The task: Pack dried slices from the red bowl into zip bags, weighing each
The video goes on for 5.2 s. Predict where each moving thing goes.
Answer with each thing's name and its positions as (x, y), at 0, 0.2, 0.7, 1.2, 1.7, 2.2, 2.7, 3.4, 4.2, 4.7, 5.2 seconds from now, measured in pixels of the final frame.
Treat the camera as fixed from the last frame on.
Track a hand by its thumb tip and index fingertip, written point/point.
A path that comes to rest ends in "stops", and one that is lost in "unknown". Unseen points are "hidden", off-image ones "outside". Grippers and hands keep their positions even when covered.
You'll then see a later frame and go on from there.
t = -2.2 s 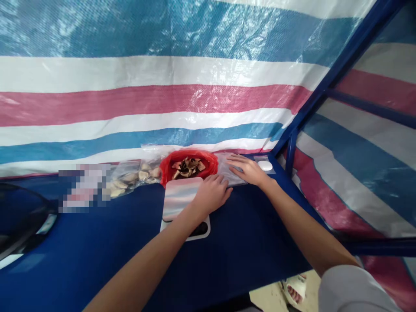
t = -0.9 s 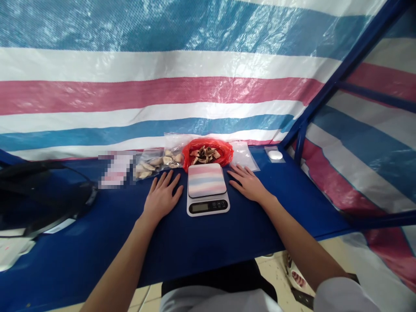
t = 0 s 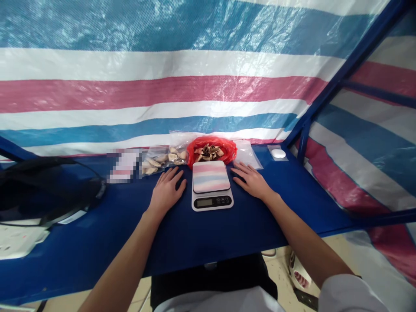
clear zip bag of dried slices: (177, 152) (177, 152) (177, 152) (177, 148) (176, 149) (167, 150) (205, 172) (204, 173) (204, 170) (200, 167) (200, 168)
left hand: (184, 180)/(183, 172) (180, 174)/(182, 167) (182, 163)/(187, 152) (182, 157)/(184, 154) (179, 156)/(182, 154) (170, 156)/(170, 149) (198, 176)/(196, 167) (190, 175)/(187, 167) (207, 159)/(206, 165) (207, 152)/(204, 159) (209, 154)/(206, 160)
right hand: (235, 178)/(231, 170) (239, 174)/(234, 167) (237, 171)/(233, 165) (237, 171)/(233, 165) (237, 171)/(233, 165) (238, 169)/(232, 164) (219, 162)/(215, 155) (216, 162)/(216, 159) (208, 156)/(207, 153) (205, 156)/(205, 154) (205, 161)/(205, 162)

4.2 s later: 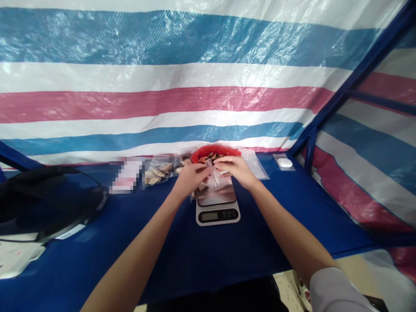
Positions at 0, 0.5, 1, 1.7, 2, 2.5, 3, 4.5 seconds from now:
clear zip bag of dried slices: (210, 180) (206, 175) (206, 175) (206, 177) (206, 178) (207, 178) (207, 172) (208, 165)
left hand: (214, 169)/(212, 176) (214, 162)/(210, 169) (215, 164)/(211, 170) (209, 163)/(204, 173) (209, 166)/(205, 174) (200, 171)/(195, 172) (214, 180)/(211, 158) (210, 179)/(205, 159)
right hand: (214, 166)/(213, 163) (211, 166)/(210, 164) (210, 171)/(211, 171) (213, 169)/(214, 172) (212, 169)/(211, 171) (216, 171)/(215, 170) (215, 168)/(214, 169) (212, 161)/(208, 162)

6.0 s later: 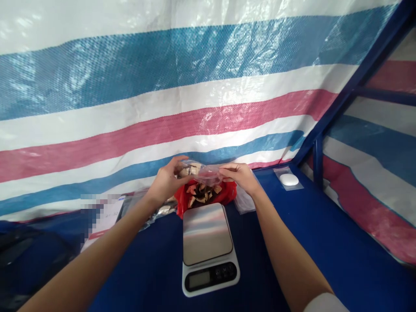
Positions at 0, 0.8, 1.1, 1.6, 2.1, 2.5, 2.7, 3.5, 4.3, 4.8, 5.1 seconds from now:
clear zip bag of dried slices: (201, 172) (203, 174) (201, 175) (201, 176) (201, 174) (198, 172) (197, 170) (193, 173) (194, 175) (188, 175) (188, 183)
left hand: (194, 176)/(188, 159) (193, 173)/(190, 169) (191, 173)/(189, 169) (191, 167)/(190, 168) (192, 170)/(190, 168) (187, 167)/(186, 169) (183, 165)/(182, 167) (178, 166)/(179, 169) (179, 169)/(178, 171) (172, 171)/(171, 172) (173, 176)/(173, 173)
right hand: (219, 171)/(217, 170) (213, 177)/(212, 177) (213, 177)/(210, 181) (215, 176)/(213, 178) (217, 175)/(216, 181) (214, 174)/(213, 178) (211, 174)/(210, 178) (210, 176)/(208, 179) (210, 180)/(207, 181) (208, 177)/(206, 178) (205, 177)/(203, 178)

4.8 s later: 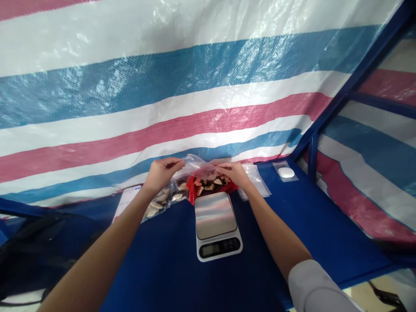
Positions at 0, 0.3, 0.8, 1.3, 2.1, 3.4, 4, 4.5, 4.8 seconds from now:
clear zip bag of dried slices: (198, 167) (199, 174) (212, 194) (214, 214) (222, 212) (252, 178) stops
left hand: (186, 164)/(184, 165) (189, 168)/(187, 166) (197, 188)/(197, 187) (198, 199)/(197, 194) (221, 199)/(221, 198) (258, 204)/(258, 199) (258, 205)/(258, 197) (257, 206)/(254, 199) (257, 205)/(254, 198)
right hand: (216, 169)/(213, 170) (214, 170)/(211, 170) (227, 187)/(225, 184) (230, 199)/(229, 196) (238, 195)/(234, 190) (252, 163)/(251, 163) (246, 180)/(241, 173) stops

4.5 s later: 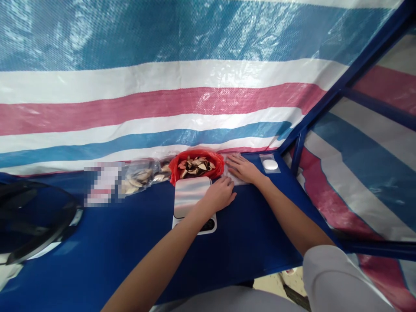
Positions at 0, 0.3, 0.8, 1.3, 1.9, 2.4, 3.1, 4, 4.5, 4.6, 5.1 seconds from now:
clear zip bag of dried slices: (139, 176) (139, 176) (139, 176) (139, 176) (139, 176) (139, 176) (139, 176) (137, 174) (131, 182) (133, 183) (185, 197)
left hand: (236, 194)/(234, 187) (236, 192)/(235, 186) (206, 192)/(208, 185) (168, 202)/(169, 189) (172, 202)/(171, 188) unknown
right hand: (230, 169)/(225, 162) (231, 167)/(226, 162) (231, 187)/(226, 179) (223, 197)/(220, 185) (223, 197)/(220, 186) (223, 198)/(221, 185) (223, 194)/(220, 183) (222, 194)/(220, 184) (223, 194)/(219, 185) (222, 194)/(218, 185) (203, 197)/(202, 180)

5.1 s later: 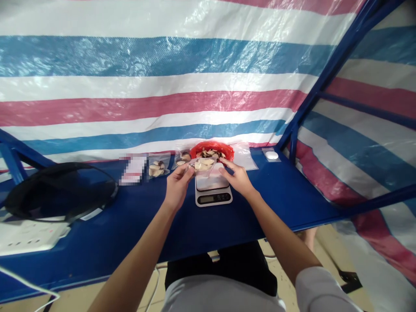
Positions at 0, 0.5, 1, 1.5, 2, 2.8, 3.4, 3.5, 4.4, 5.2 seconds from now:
clear zip bag of dried slices: (207, 168) (206, 171) (208, 175) (208, 177) (209, 176) (209, 175) (207, 174) (207, 175) (206, 172) (200, 166)
left hand: (195, 169)/(195, 167) (193, 171)/(193, 174) (205, 172)/(206, 171) (212, 169)/(210, 173) (211, 170)/(212, 173) (208, 168)/(209, 173) (203, 165)/(203, 171) (204, 164)/(203, 169) (205, 163)/(202, 168) (199, 166)/(201, 157)
right hand: (220, 170)/(218, 158) (219, 165)/(220, 161) (212, 164)/(213, 161) (214, 161)/(211, 159) (209, 166)/(208, 165) (211, 166)/(211, 168) (208, 170)/(208, 172) (208, 170)/(207, 172) (209, 166)/(206, 166) (210, 163)/(210, 164)

